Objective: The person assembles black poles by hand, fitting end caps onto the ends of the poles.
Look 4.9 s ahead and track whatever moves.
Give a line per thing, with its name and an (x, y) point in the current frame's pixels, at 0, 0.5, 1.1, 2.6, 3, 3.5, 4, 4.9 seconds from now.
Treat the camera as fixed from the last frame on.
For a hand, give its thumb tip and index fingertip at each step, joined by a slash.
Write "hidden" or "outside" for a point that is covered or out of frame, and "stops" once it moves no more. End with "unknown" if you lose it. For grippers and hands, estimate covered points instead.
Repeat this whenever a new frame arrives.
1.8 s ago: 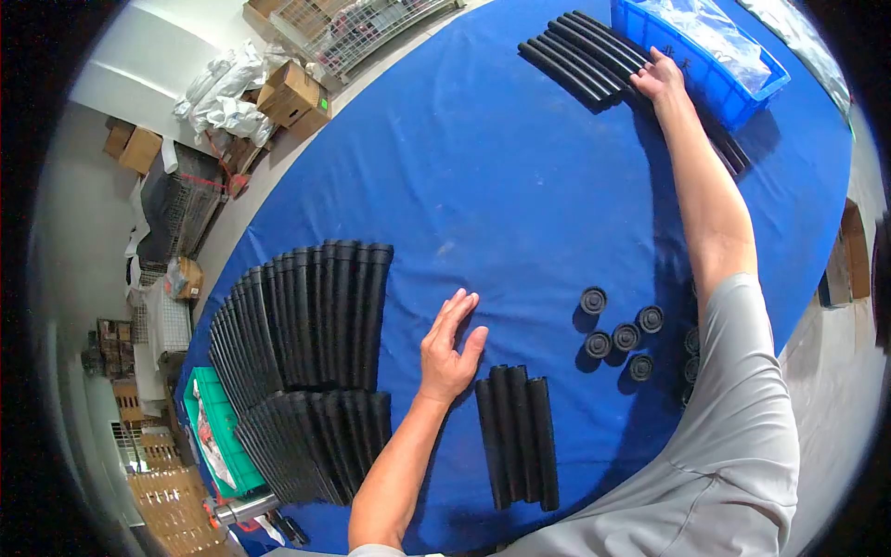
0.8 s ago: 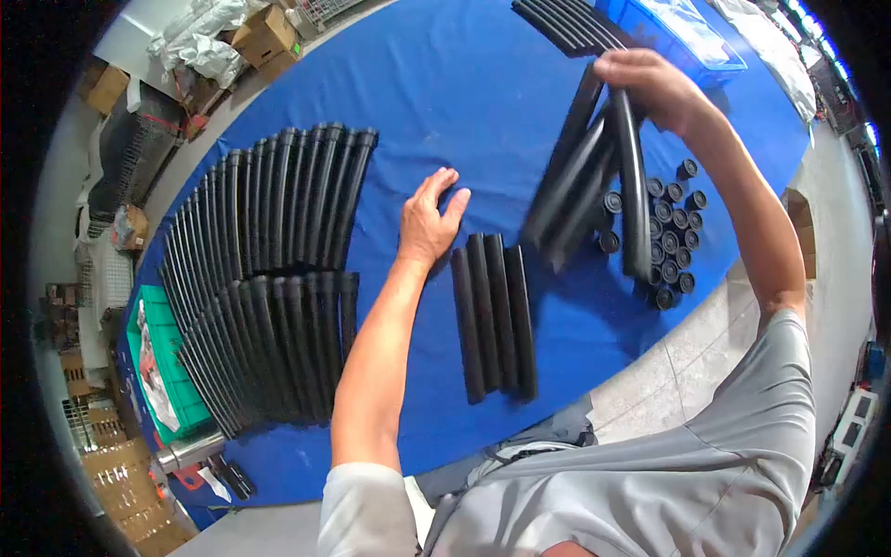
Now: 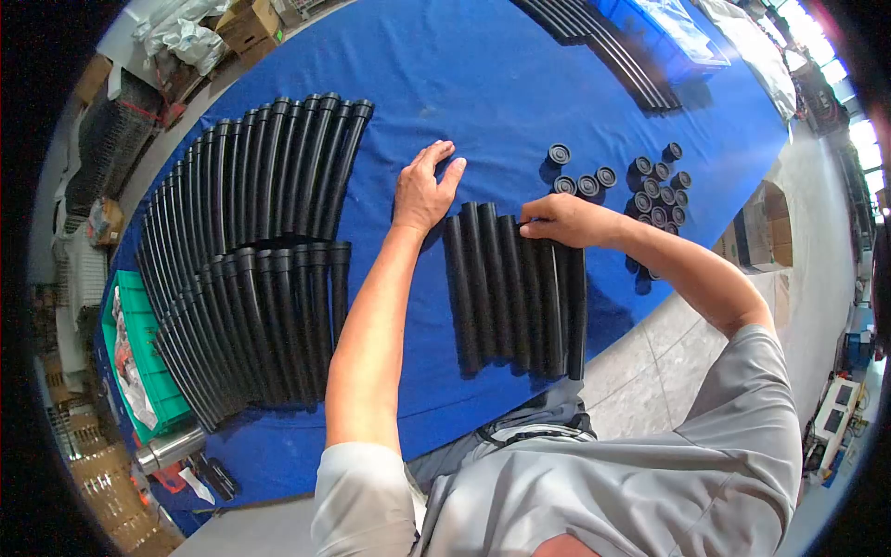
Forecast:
bunch of black poles: (626, 67) (626, 67) (626, 67) (637, 66) (631, 69) (629, 74) (626, 73) (492, 232)
left hand: (460, 160)/(446, 146) (459, 161)/(446, 143) (458, 161)/(446, 144) (458, 164)/(447, 145) (459, 164)/(448, 147) (458, 165)/(445, 145) (459, 163)/(447, 147) (342, 218)/(372, 183)
right hand: (521, 233)/(525, 231) (514, 229)/(516, 222) (519, 220)/(521, 214) (687, 86)/(679, 91) (682, 96)/(667, 101) (670, 98)/(666, 96) (667, 89)/(659, 88) (513, 91)/(519, 127)

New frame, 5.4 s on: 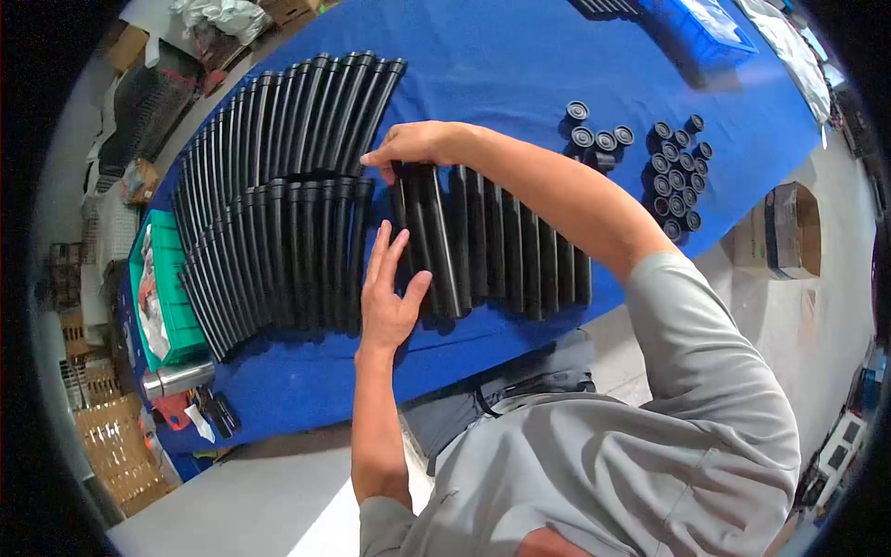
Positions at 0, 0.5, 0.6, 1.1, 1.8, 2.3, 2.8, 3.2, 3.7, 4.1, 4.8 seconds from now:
bunch of black poles: (557, 258) (557, 258) (557, 258) (547, 227) (565, 162) (576, 172) stops
bunch of black poles: (429, 240) (437, 215) (436, 219) (442, 215) (459, 166) (459, 158) stops
bunch of black poles: (490, 244) (490, 244) (490, 244) (492, 227) (513, 171) (519, 168) stops
pile of black end caps: (679, 175) (679, 175) (679, 175) (679, 175) (679, 175) (679, 175) (670, 142) (657, 130) (657, 127) (652, 133) (652, 133)
single black pole: (404, 234) (412, 216) (411, 220) (415, 216) (433, 166) stops
left hand: (431, 272)/(404, 231) (459, 270)/(444, 229) (464, 276)/(442, 228) (476, 323)/(479, 251) (502, 242)/(499, 185) stops
right hand: (360, 165)/(389, 182) (404, 127)/(402, 111) (441, 127)/(437, 90) (536, 331)/(542, 258) (559, 249)/(554, 186) (651, 241)/(689, 190) (643, 178)/(661, 149) (636, 130)/(659, 112) (642, 150)/(671, 123) (672, 168)/(697, 144) (680, 207)/(689, 193)

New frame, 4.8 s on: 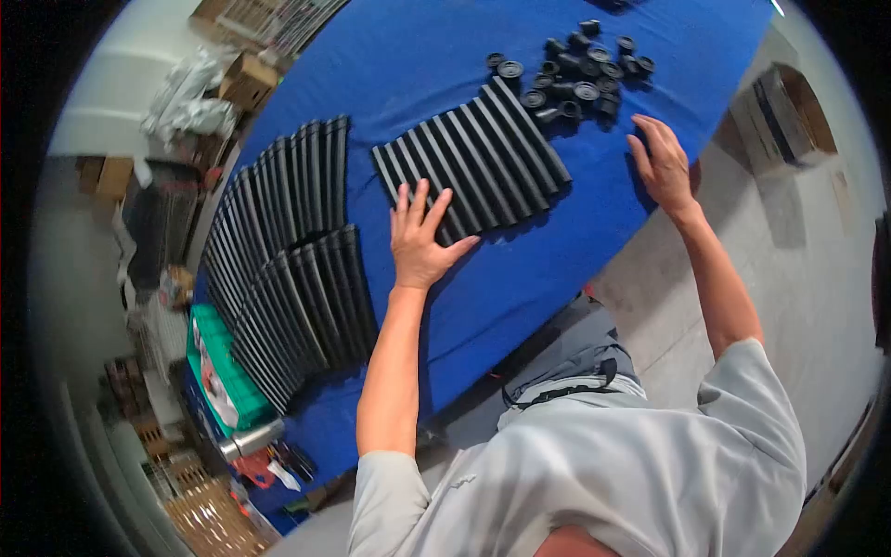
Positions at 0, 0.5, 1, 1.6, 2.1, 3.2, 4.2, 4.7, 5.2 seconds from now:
right hand: (634, 137)/(638, 118) (632, 135)/(634, 118) (632, 139)/(635, 124) (634, 139)/(639, 126) (635, 139)/(639, 128) (605, 303)/(610, 295) (553, 301)/(549, 292) (547, 275)/(542, 266) (571, 300)/(564, 289)

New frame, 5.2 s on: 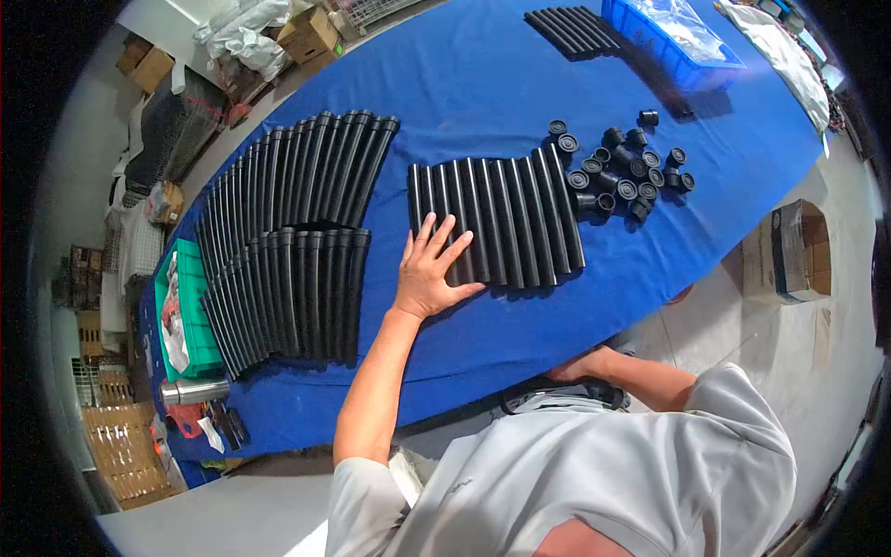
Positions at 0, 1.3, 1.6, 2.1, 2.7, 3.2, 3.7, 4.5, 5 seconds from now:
black end cap: (557, 128) (557, 128) (557, 128) (557, 128) (557, 128) (557, 128) (557, 128) (552, 105) hidden
left hand: (482, 286)/(470, 234) (480, 285)/(467, 234) (481, 284)/(468, 232) (482, 281)/(471, 230) (481, 283)/(469, 233) (478, 287)/(467, 235) (482, 288)/(467, 234) (464, 267)/(440, 219) (448, 257)/(436, 214)
right hand: (544, 367)/(540, 354) (540, 315)/(540, 306) (538, 314)/(540, 305) (518, 337)/(521, 328) (541, 416)/(544, 412) (618, 264)/(632, 273) (609, 266)/(628, 276) (544, 102)/(561, 97) (629, 256)/(635, 225)

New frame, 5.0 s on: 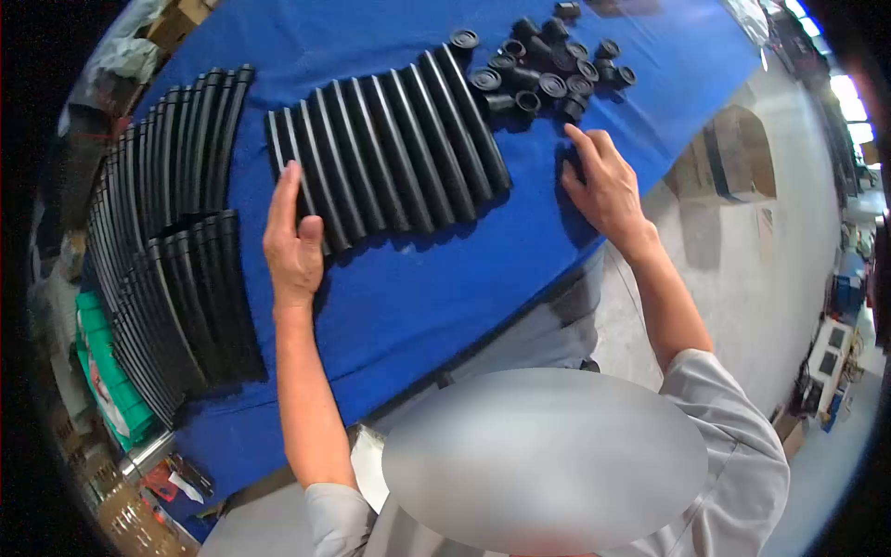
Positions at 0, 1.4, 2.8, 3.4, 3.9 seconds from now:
single black pole: (288, 181) (301, 322) (385, 347) (349, 350) (368, 337)
left hand: (320, 216)/(300, 163) (303, 357)/(275, 331) (396, 373)/(381, 339) (341, 364)/(323, 332) (343, 351)/(357, 324)
right hand: (569, 167)/(572, 127) (416, 307)/(411, 302) (426, 340)/(409, 312) (428, 359)/(392, 314) (428, 346)/(395, 317)

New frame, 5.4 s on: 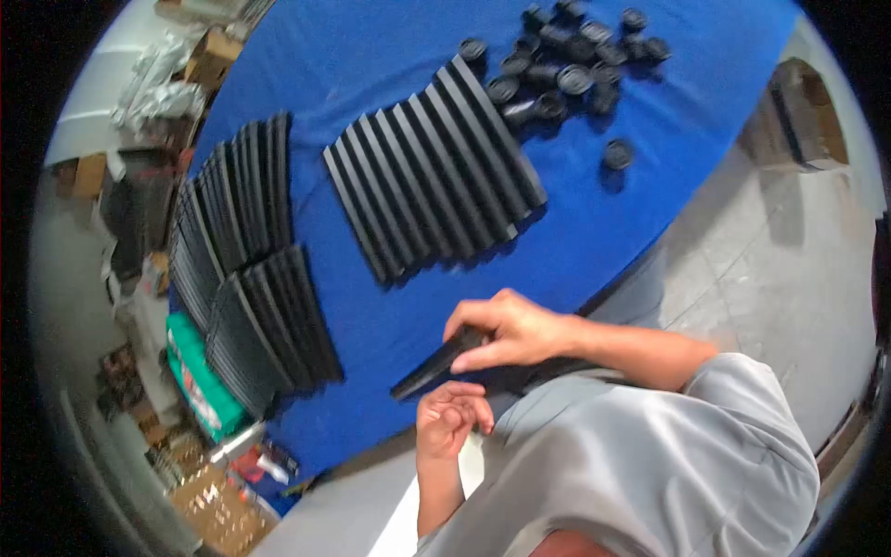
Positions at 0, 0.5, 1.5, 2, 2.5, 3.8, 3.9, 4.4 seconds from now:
single black pole: (440, 362) (383, 362) (383, 348) (385, 343) (384, 343) (404, 335) stops
black end cap: (617, 155) (617, 155) (464, 304) (475, 307) (472, 308) (492, 294) stops
left hand: (442, 417)/(469, 405) (424, 357)/(403, 320) (405, 341)/(399, 315) (413, 333)/(408, 312) (416, 329)/(412, 309) (394, 344)/(391, 323) stops
right hand: (460, 370)/(455, 340) (585, 219)/(594, 171) (458, 331)/(440, 298) (466, 329)/(449, 300) (459, 327)/(441, 297) (464, 324)/(460, 300) (461, 328)/(458, 304) (459, 327)/(456, 297)

